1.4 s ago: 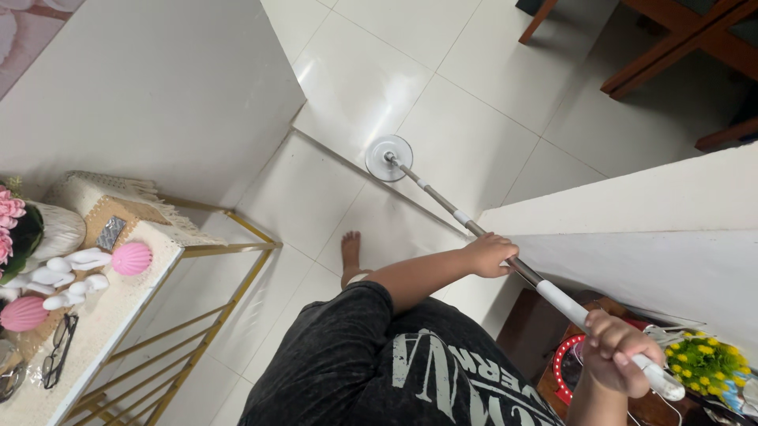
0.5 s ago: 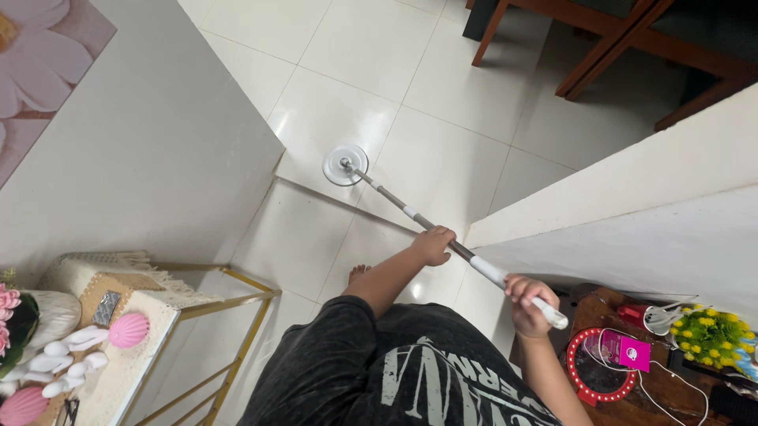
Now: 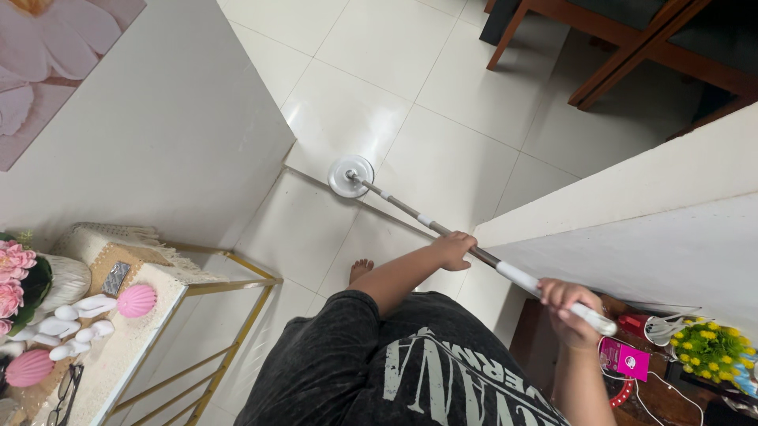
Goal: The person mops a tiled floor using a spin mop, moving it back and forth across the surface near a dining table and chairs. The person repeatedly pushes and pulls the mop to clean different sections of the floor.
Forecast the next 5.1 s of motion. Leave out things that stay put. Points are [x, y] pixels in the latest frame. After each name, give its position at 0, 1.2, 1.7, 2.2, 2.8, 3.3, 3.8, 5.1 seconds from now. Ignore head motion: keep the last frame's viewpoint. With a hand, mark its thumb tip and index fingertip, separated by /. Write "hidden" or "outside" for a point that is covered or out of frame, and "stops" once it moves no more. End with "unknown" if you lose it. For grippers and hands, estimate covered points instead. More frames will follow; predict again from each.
spin mop with round white head and metal pole: [426, 220] [358, 179] [464, 222] [473, 235] [442, 169] [447, 166] [462, 245] [409, 146]
left hand: [467, 265]/[472, 246] [384, 219]/[381, 206] [489, 259]/[481, 251] [488, 292]/[503, 280] [406, 260]/[412, 223] [413, 256]/[419, 228] [470, 295]/[494, 266] [411, 239]/[410, 201]
right hand: [563, 315]/[566, 314] [413, 257]/[420, 258] [532, 321]/[543, 326] [576, 390]/[577, 389] [480, 276]/[479, 280] [498, 269]/[503, 267] [647, 417]/[624, 422] [448, 245]/[449, 243]

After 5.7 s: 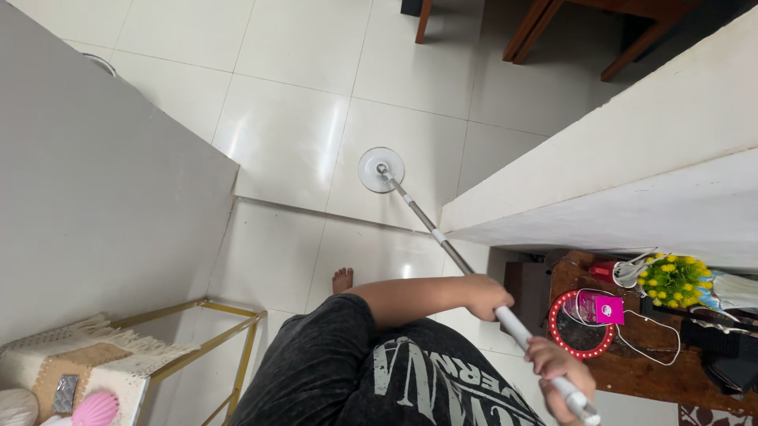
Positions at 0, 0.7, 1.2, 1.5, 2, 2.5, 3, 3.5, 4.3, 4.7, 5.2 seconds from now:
spin mop with round white head and metal pole: [439, 235] [394, 168] [431, 219] [450, 271] [446, 257] [422, 169] [450, 237] [480, 295] [354, 170] [396, 226] [387, 215]
left hand: [493, 321]/[501, 314] [380, 246]/[391, 215] [426, 282]/[429, 260] [417, 280]/[419, 261] [396, 276]/[399, 260] [387, 278]/[386, 265] [406, 289]/[401, 273] [417, 287]/[413, 272] [378, 259]/[371, 245] [418, 257]/[411, 242] [442, 257]/[459, 231]
right hand: [544, 380]/[546, 379] [436, 255]/[435, 250] [511, 328]/[514, 323] [553, 415]/[560, 424] [545, 418]/[547, 412] [461, 250]/[464, 249] [529, 352]/[533, 352] [665, 422]/[653, 423] [429, 225]/[432, 221] [521, 314]/[520, 311] [518, 274]/[515, 275]

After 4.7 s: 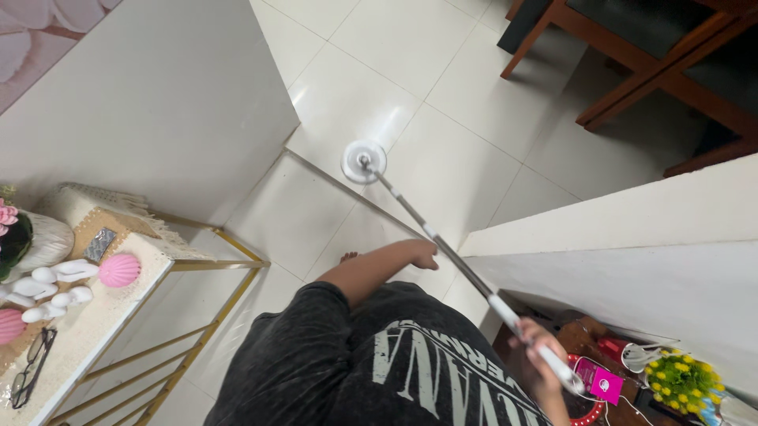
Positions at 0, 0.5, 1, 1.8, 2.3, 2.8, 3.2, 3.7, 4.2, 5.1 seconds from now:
spin mop with round white head and metal pole: [430, 231] [423, 218] [386, 180] [386, 201] [346, 192] [341, 169] [325, 136] [320, 135] [338, 119] [381, 115]
left hand: [438, 270]/[435, 254] [464, 276]/[489, 255] [448, 226]/[448, 211] [454, 258]/[451, 249] [402, 242]/[395, 237] [389, 231]/[388, 227] [362, 193]/[359, 184] [352, 176]/[349, 177] [370, 161]/[353, 151] [402, 164]/[388, 143]
right hand: [532, 354]/[532, 350] [542, 312]/[538, 313] [475, 237]/[478, 236] [488, 282]/[493, 282] [405, 283]/[405, 275] [394, 276]/[398, 268] [363, 232]/[360, 223] [362, 223]/[345, 193] [378, 184]/[374, 187] [407, 194]/[399, 194]

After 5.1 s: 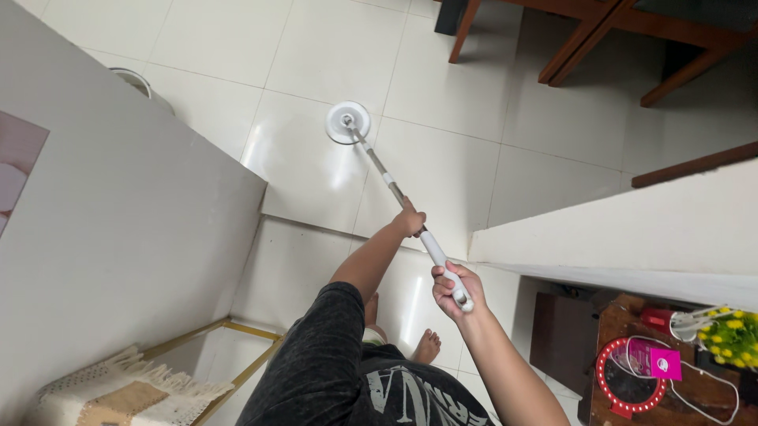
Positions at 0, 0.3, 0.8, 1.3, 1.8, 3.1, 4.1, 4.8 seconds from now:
spin mop with round white head and metal pole: [388, 180] [437, 199] [504, 238] [561, 273] [554, 274] [542, 252] [544, 198] [559, 293]
left hand: [421, 217]/[398, 197] [463, 240]/[442, 213] [506, 269]/[496, 239] [601, 367]/[611, 332] [597, 378]/[567, 377] [651, 395]/[628, 387] [582, 244]/[561, 240] [548, 386]/[542, 378]
right hand: [449, 262]/[440, 261] [484, 293]/[488, 286] [509, 325]/[516, 314] [552, 295]/[538, 286] [542, 307]/[522, 299] [558, 318]/[554, 310] [566, 300]/[556, 285] outside/[574, 420]

